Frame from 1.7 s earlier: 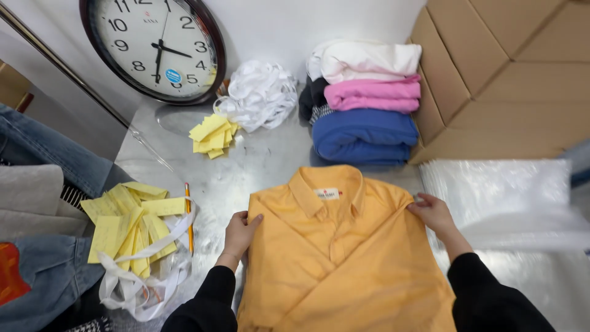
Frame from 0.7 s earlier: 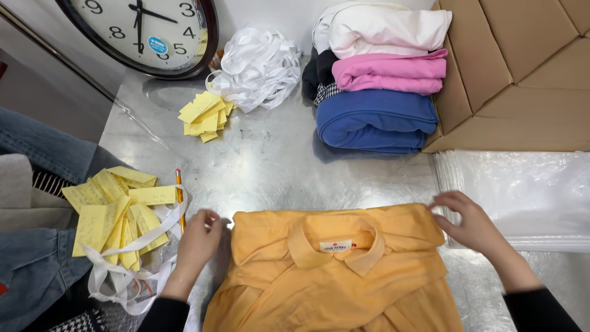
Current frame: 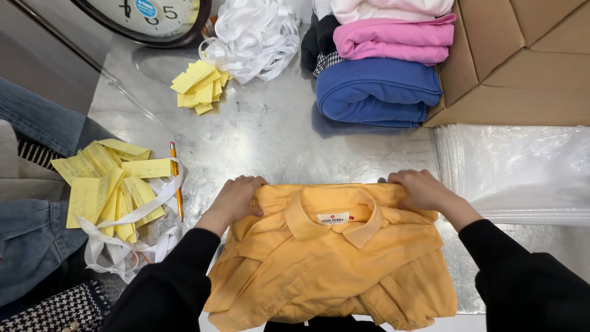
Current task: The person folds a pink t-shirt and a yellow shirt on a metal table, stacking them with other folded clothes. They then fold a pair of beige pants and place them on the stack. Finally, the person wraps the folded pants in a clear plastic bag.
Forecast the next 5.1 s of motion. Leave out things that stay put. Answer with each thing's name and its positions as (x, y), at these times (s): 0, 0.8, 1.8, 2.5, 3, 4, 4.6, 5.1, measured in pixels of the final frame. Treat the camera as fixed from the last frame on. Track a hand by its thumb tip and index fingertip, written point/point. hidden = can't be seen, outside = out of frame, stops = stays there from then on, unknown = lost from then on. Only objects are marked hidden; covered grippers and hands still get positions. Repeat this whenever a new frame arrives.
yellow collared shirt: (332, 254) (329, 261) (337, 238) (331, 241) (329, 228) (330, 210) stops
left hand: (260, 214)/(264, 186) (240, 233)/(244, 226) (303, 167)/(304, 167) (233, 184)/(224, 201) (219, 146)/(216, 150) (287, 162)/(282, 165) (288, 151)/(277, 133) (253, 186)/(248, 164)
right hand: (401, 208)/(389, 186) (415, 231)/(407, 226) (379, 177)/(377, 145) (438, 163)/(436, 187) (418, 142)/(419, 138) (361, 170)/(362, 157) (367, 142)/(366, 131) (390, 167)/(384, 161)

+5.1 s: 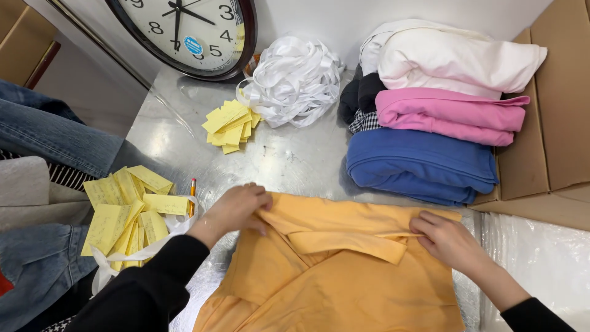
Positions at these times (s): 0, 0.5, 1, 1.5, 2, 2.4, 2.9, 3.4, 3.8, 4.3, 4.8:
yellow collared shirt: (343, 269) (340, 265) (335, 284) (329, 294) (327, 320) (325, 330) (328, 326) outside outside outside outside
left hand: (265, 236)/(265, 210) (270, 221)/(273, 193) (259, 249)/(261, 250) (269, 255)/(271, 228) (249, 264)/(256, 266) (252, 298)/(251, 279) (260, 268)/(263, 263) (253, 308)/(255, 278) (246, 305)/(255, 284) (229, 306)/(236, 299) (224, 291)/(233, 280)
right hand: (420, 240)/(415, 231) (403, 234)/(398, 200) (418, 265)/(416, 269) (407, 260)/(405, 239) (415, 287)/(411, 288) (404, 315)/(419, 309) (410, 280)/(402, 268) outside/(422, 313) (415, 325)/(402, 302) outside outside

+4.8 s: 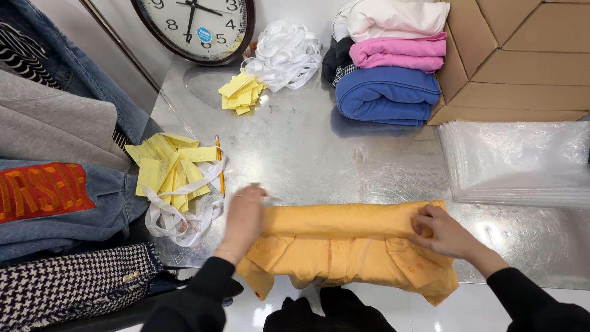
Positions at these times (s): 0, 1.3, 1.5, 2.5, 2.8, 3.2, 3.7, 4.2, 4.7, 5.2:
yellow collared shirt: (346, 240) (331, 238) (332, 239) (335, 249) (337, 250) (341, 248) (344, 255) (345, 257) (342, 251) (340, 240)
left hand: (260, 206)/(265, 197) (267, 209)/(283, 196) (272, 226)/(278, 194) (273, 249)/(272, 229) (234, 237)/(224, 250) (253, 260)/(246, 269) (228, 268)/(221, 278) (201, 289)/(207, 279) (275, 254)/(267, 221) (269, 215)/(270, 209)
right hand: (410, 239)/(421, 235) (381, 229)/(373, 213) (382, 231)/(386, 196) (403, 252)/(414, 247) (414, 224)/(419, 202) (437, 262)/(454, 271) (455, 259)/(464, 269) (467, 265)/(485, 257) (401, 241)/(392, 211) (418, 217)/(406, 208)

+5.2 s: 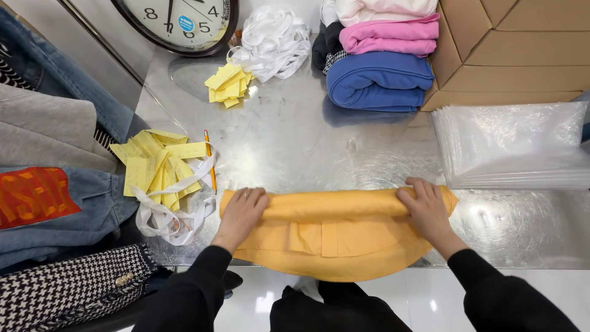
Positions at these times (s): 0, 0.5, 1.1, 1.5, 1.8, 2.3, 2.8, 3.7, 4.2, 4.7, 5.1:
yellow collared shirt: (336, 229) (341, 233) (339, 222) (340, 235) (341, 236) (382, 229) (392, 229) (432, 222) (419, 233) (402, 220) (380, 215)
left hand: (263, 207)/(264, 201) (277, 218)/(267, 206) (286, 227)/(293, 219) (268, 233)/(269, 226) (270, 244)/(256, 223) (359, 218)/(362, 201) (418, 264)/(410, 218) (396, 233)/(413, 204) (387, 241)/(426, 232) (387, 240)/(415, 220) (353, 222)/(340, 190)
right hand: (413, 203)/(401, 195) (397, 224)/(397, 193) (395, 232)/(398, 223) (387, 260)/(396, 242) (333, 231)/(334, 223) (379, 213)/(355, 218) (394, 219)/(365, 219) (380, 243)/(376, 231) (489, 254)/(501, 257) (442, 213)/(464, 205) (414, 216)/(421, 222)

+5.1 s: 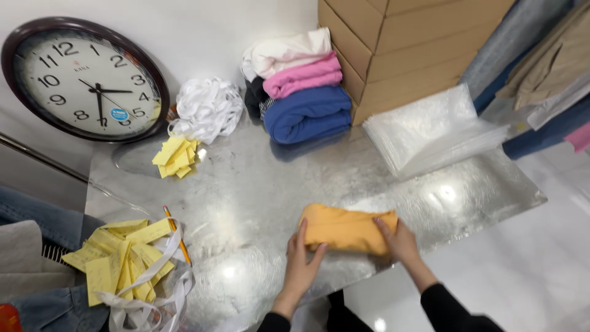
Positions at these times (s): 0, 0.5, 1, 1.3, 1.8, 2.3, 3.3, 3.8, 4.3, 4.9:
yellow collared shirt: (348, 230) (302, 123) (284, 25) (283, 24) (294, 26) stops
left hand: (325, 246)/(304, 220) (273, 143)/(253, 139) (264, 40)/(247, 33) (269, 48)/(243, 33) (263, 136)/(259, 127) (230, 236)/(230, 220) (415, 246)/(406, 226) outside outside (567, 78)/(565, 71)
right hand: (377, 219)/(387, 223) (336, 110)/(356, 85) (303, 23)/(306, 17) (303, 32)/(304, 16) (338, 110)/(331, 112) (340, 190)/(331, 186) (583, 253)/(562, 240) outside outside outside

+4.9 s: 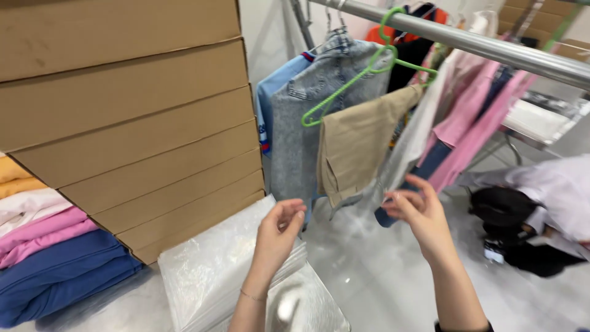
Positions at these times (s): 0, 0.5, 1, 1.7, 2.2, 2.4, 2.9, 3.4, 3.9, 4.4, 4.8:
beige pants: (360, 146) (356, 153) (372, 156) (458, 320) outside outside outside outside outside outside outside
green plastic hanger: (373, 69) (385, 73) (411, 105) outside outside outside outside outside outside hidden hidden
left hand: (301, 214)/(303, 204) (277, 173)/(276, 166) (357, 212)/(338, 187) outside outside outside outside (559, 331)/outside (587, 265)/(564, 315) outside outside
right hand: (399, 196)/(406, 180) (363, 81)/(369, 79) (412, 99)/(404, 92) (539, 283)/(511, 266) outside outside outside outside outside outside outside

